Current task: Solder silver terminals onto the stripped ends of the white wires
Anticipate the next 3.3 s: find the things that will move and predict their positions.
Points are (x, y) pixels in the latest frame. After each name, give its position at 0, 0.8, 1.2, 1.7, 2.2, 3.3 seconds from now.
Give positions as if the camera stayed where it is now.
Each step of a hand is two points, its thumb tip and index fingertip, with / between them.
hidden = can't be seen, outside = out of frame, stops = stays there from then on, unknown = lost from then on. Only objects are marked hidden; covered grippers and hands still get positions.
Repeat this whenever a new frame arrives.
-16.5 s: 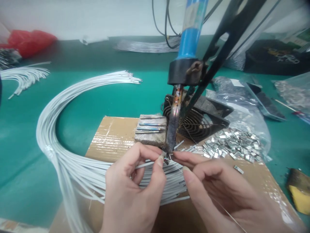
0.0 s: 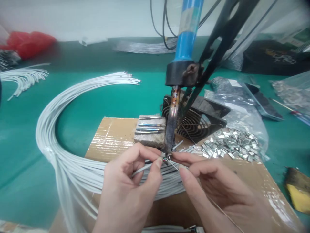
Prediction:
left hand: (158, 158)/(161, 165) (158, 159)/(160, 168) (158, 159)/(161, 167) (163, 162)/(162, 169) (164, 161)/(163, 168) (158, 157)/(159, 165)

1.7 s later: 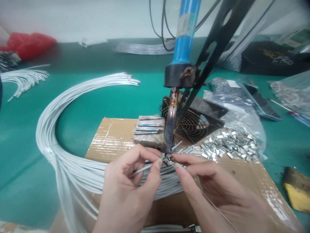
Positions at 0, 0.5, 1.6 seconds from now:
left hand: (162, 162)/(161, 169) (164, 161)/(162, 168) (158, 157)/(158, 165)

